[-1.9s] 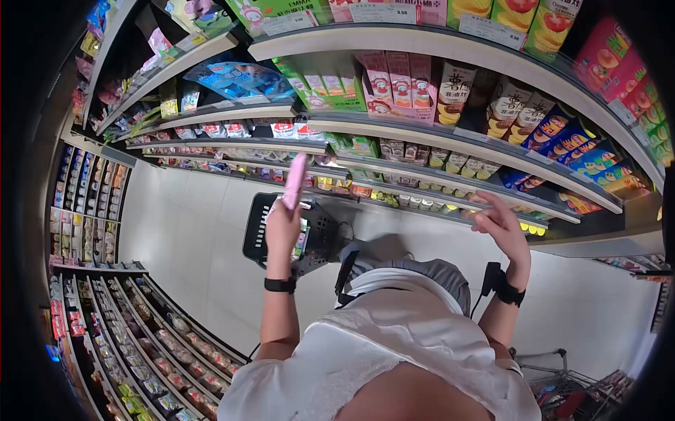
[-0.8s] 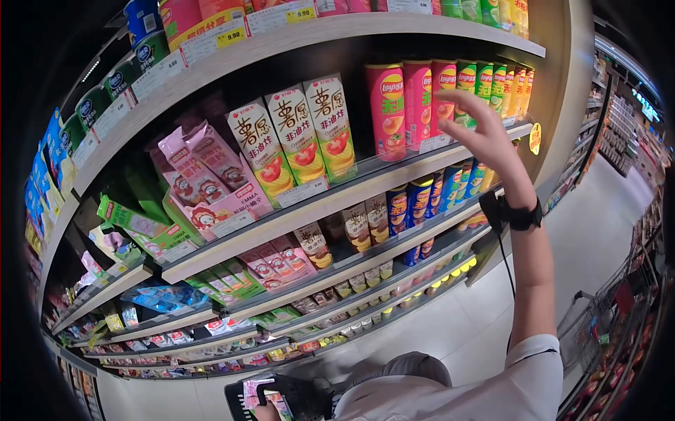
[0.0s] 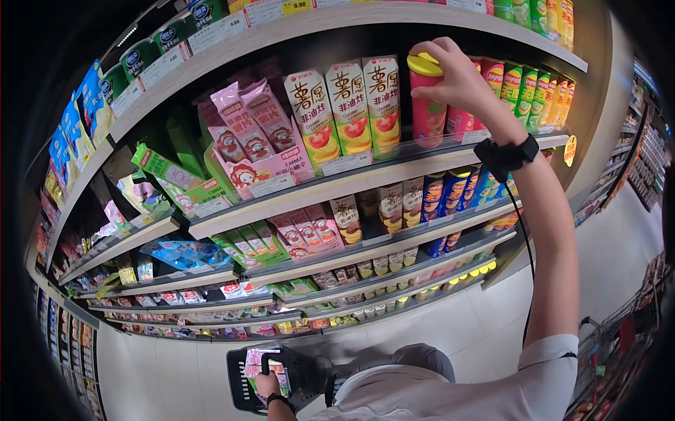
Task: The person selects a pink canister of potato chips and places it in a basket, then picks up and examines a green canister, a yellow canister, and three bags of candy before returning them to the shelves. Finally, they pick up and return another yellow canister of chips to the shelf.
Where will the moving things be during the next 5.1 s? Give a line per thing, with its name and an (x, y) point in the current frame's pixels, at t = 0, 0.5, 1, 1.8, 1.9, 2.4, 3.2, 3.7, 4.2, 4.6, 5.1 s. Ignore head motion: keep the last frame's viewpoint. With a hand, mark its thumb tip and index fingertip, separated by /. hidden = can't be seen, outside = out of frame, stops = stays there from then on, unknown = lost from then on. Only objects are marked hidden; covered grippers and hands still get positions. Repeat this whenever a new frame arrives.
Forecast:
pink Lay's chip canister: (427, 100) (486, 193) (375, 232) (307, 197) (305, 198) (305, 204) (309, 224) (297, 233) (316, 224) (308, 242) (295, 256)
left hand: (271, 372)/(267, 377) (282, 347)/(257, 341) (386, 289)/(368, 244) (288, 231)/(323, 211) (287, 232)/(324, 210) (287, 234)/(328, 212) (301, 258)/(329, 224) (338, 277)/(317, 226) (346, 263)/(301, 234) (272, 265)/(331, 232) (269, 258)/(312, 233)
right hand: (420, 91)/(416, 58) (483, 204)/(500, 138) (362, 209)/(363, 164) (420, 145)/(420, 136) stops

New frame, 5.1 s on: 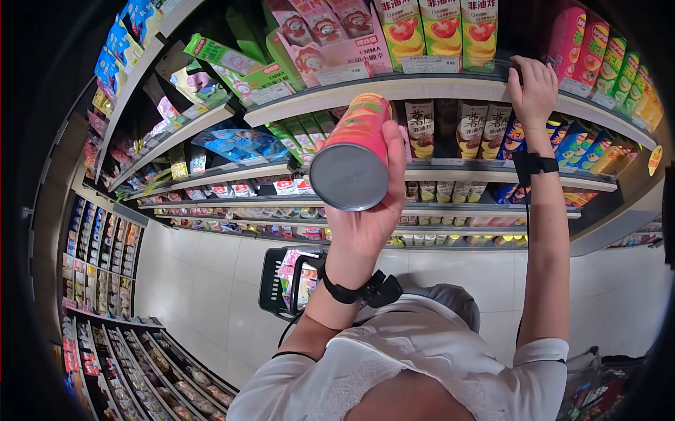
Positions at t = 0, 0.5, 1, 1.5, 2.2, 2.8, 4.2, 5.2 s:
pink Lay's chip canister: (354, 153) (330, 150) (302, 206) (251, 280) (293, 260) (346, 268) (469, 299) (469, 299)
green Lay's chip canister: (625, 79) (625, 79) (625, 79) (625, 79) (625, 79) (625, 79) hidden (588, 151)
left hand: (321, 141)/(378, 122) (339, 173)/(370, 131) (297, 231)/(328, 196) (263, 279)/(252, 275) (291, 268)/(295, 272) (356, 274)/(346, 273) (437, 285)/(424, 288) (604, 183)/(611, 173)
right hand: (515, 69)/(516, 58) (515, 68)/(516, 58) (511, 68)/(511, 56) (517, 65)/(518, 55) (504, 64)/(512, 62) (514, 86)/(525, 55) unknown

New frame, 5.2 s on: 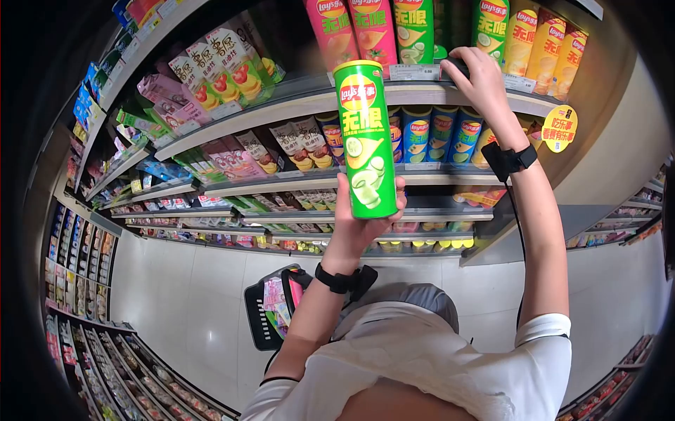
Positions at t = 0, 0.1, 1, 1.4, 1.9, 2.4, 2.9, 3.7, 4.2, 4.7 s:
green Lay's chip canister: (366, 140) (369, 140) (391, 134) (376, 158) (354, 178) (320, 173) (343, 153) (321, 175) (308, 174) (311, 186)
left hand: (332, 171)/(385, 157) (335, 172)/(388, 158) (401, 191)/(369, 152) (385, 181)/(377, 160) (316, 171)/(367, 163) (356, 189)/(343, 166) (377, 184)/(334, 159) (280, 184)/(341, 150) (309, 186)/(326, 153) (287, 213)/(338, 179)
right hand: (446, 62)/(456, 58) (443, 75)/(454, 70) (398, 152)/(399, 121) (399, 152)/(379, 145) (430, 85)/(439, 60) stops

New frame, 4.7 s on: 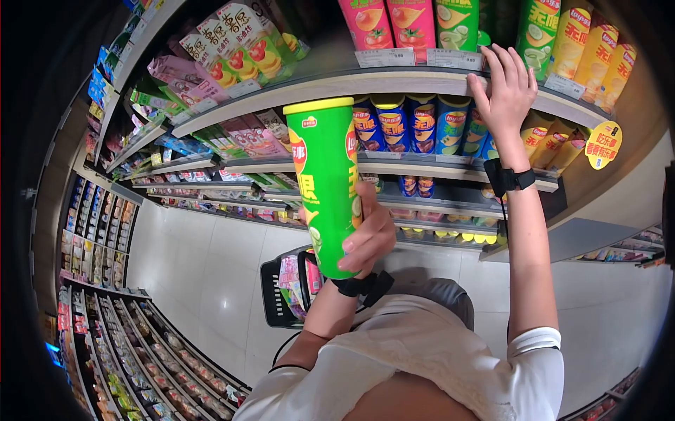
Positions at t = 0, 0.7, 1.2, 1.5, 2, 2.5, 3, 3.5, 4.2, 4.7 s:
green Lay's chip canister: (328, 187) (393, 176) (401, 171) (305, 178) (276, 281) hidden hidden hidden hidden hidden
green Lay's chip canister: (539, 34) (539, 34) (539, 34) (539, 34) (539, 34) (539, 34) (539, 34) (535, 22) (501, 12) (497, 10)
left hand: (300, 212)/(359, 183) (390, 235)/(420, 179) (416, 204)/(389, 163) (345, 201)/(311, 176) (277, 274)/(275, 274) (309, 262)/(301, 264) (310, 264)/(308, 267) (308, 268)/(302, 265) stops

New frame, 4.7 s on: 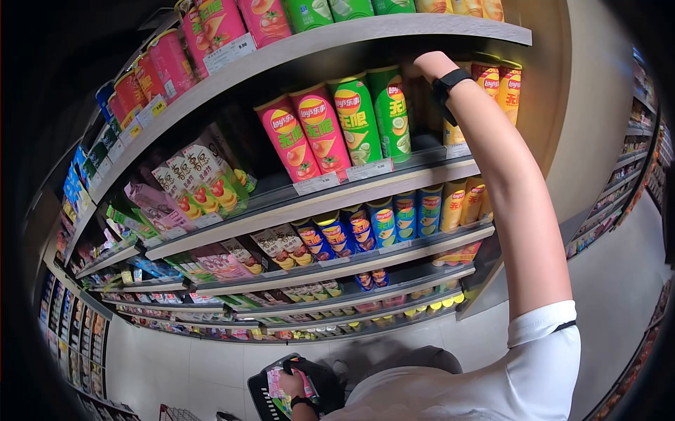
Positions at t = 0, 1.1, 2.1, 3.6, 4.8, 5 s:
green Lay's chip canister: hidden (423, 100) (424, 120) stops
yellow Lay's chip canister: (455, 121) (455, 121) (455, 121) (438, 174) (328, 244) (333, 248)
left hand: (296, 371)/(287, 372) (295, 370)/(288, 373) (295, 370)/(287, 371) (318, 338)/(299, 330) (320, 268)/(349, 253) (325, 270)/(356, 256)
right hand: (382, 42)/(384, 38) (393, 58)/(390, 58) (374, 88)/(377, 67) (422, 180)/(405, 102) (443, 158)/(442, 140) (443, 161)/(441, 141)

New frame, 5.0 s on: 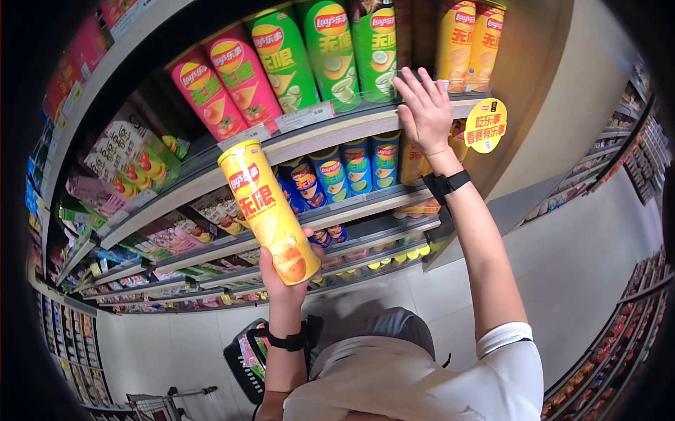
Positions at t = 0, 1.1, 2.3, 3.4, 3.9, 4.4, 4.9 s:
yellow Lay's chip canister: (269, 214) (281, 221) (296, 184) (305, 192) (307, 193) (326, 185) (326, 186)
left hand: (254, 246)/(292, 223) (265, 267)/(313, 226) (257, 234)/(329, 200) (263, 256)/(322, 213) (275, 256)/(326, 227) (321, 250)/(322, 212) (331, 246)/(319, 215)
right hand: (399, 104)/(396, 80) (465, 123)/(451, 125) (422, 229)/(406, 234) (363, 249)/(385, 222) (353, 236)/(378, 220) (360, 222)/(365, 216) (361, 230)/(371, 217)

